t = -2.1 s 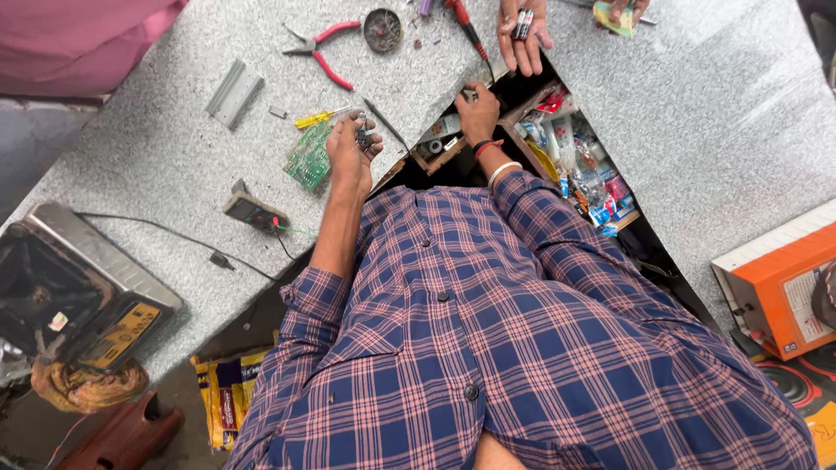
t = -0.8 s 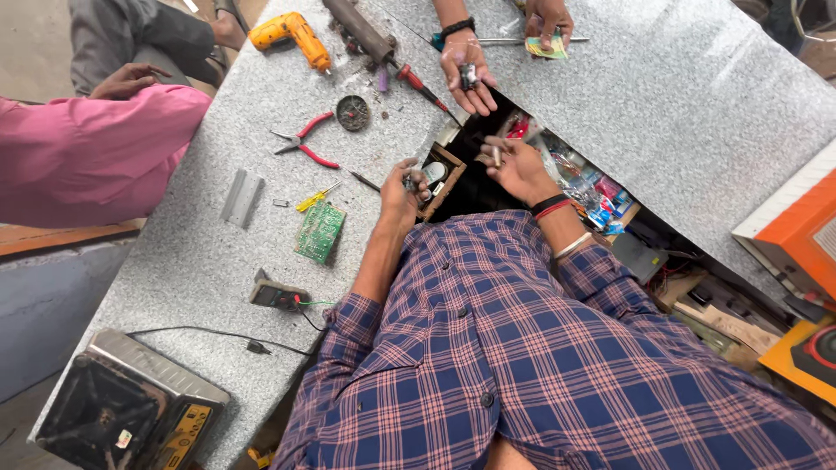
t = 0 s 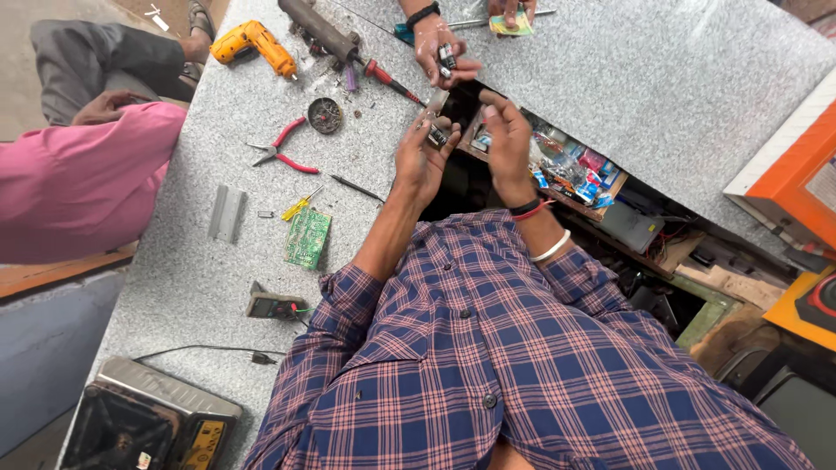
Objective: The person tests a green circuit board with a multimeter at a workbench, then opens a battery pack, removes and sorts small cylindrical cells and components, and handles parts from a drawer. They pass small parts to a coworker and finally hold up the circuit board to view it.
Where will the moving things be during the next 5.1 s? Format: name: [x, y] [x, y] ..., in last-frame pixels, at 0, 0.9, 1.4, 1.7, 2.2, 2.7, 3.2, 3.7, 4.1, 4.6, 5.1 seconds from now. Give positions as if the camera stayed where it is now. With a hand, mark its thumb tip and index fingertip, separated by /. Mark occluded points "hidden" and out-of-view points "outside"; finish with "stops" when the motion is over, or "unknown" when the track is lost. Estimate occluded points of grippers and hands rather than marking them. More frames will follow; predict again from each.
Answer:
bunch of small cylindrical batteries: [438, 133] [494, 209] hidden hidden hidden hidden [414, 176] [425, 171] [420, 174] [370, 195] [374, 224]
left hand: [427, 121]/[440, 104] [512, 168]/[502, 178] [446, 160]/[448, 169] [453, 159]/[456, 166] [463, 154]/[467, 161] [463, 150]/[468, 155] [413, 142]/[421, 146] [428, 141]/[438, 150] [423, 144]/[429, 151] [354, 166]/[365, 167] [357, 203]/[367, 201]
right hand: [485, 113]/[478, 98] [509, 207]/[506, 197] [605, 196]/[611, 189] [584, 180]/[584, 181] [561, 180]/[583, 168] [520, 159]/[539, 146] [535, 223]/[535, 230] [480, 216]/[473, 207] [479, 214]/[479, 207] [434, 148]/[438, 160] [414, 170]/[415, 177]

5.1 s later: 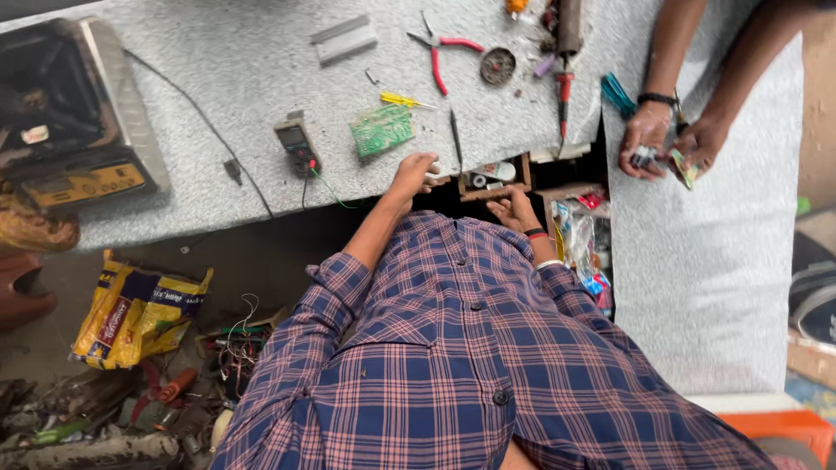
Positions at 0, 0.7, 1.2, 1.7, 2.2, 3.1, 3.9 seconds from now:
left hand: [440, 149]/[443, 155] [504, 223]/[497, 190] [497, 192]/[484, 186] [452, 173]/[462, 161] [446, 178]/[461, 159] [448, 176]/[457, 156] [386, 144]/[343, 110]
right hand: [497, 174]/[491, 179] [527, 266]/[526, 262] [510, 204]/[503, 202] [495, 165]/[490, 167] [501, 179]/[496, 176] [517, 183]/[513, 181] [406, 122]/[430, 83]

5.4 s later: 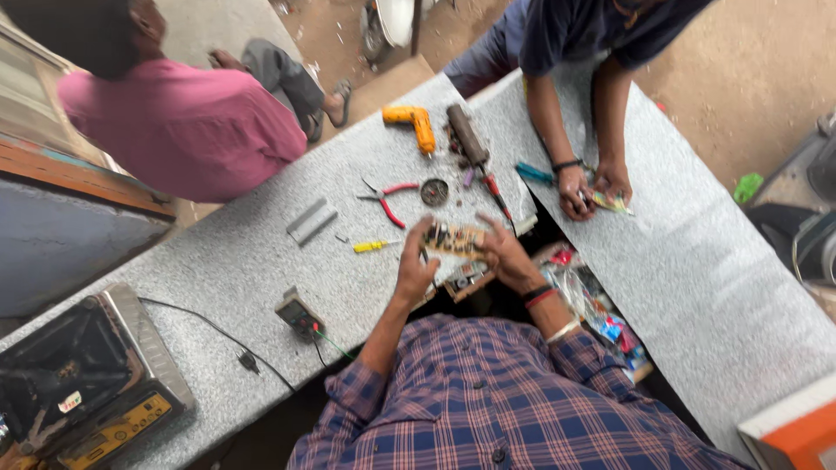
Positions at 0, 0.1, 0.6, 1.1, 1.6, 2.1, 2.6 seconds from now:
green circuit board: [456, 240] [462, 229] [498, 229] [507, 235] [471, 226] [469, 244] [481, 247]
left hand: [432, 260]/[433, 224] [442, 245]/[427, 207] [479, 234]/[477, 221] [474, 242]/[475, 219] [437, 209]/[462, 199] [441, 215]/[466, 206] [455, 220]/[481, 211]
right hand: [478, 240]/[475, 214] [489, 235]/[496, 201] [522, 239]/[520, 213] [520, 250]/[515, 232] [513, 256]/[522, 206] [506, 246]/[489, 216] [505, 233]/[502, 234]

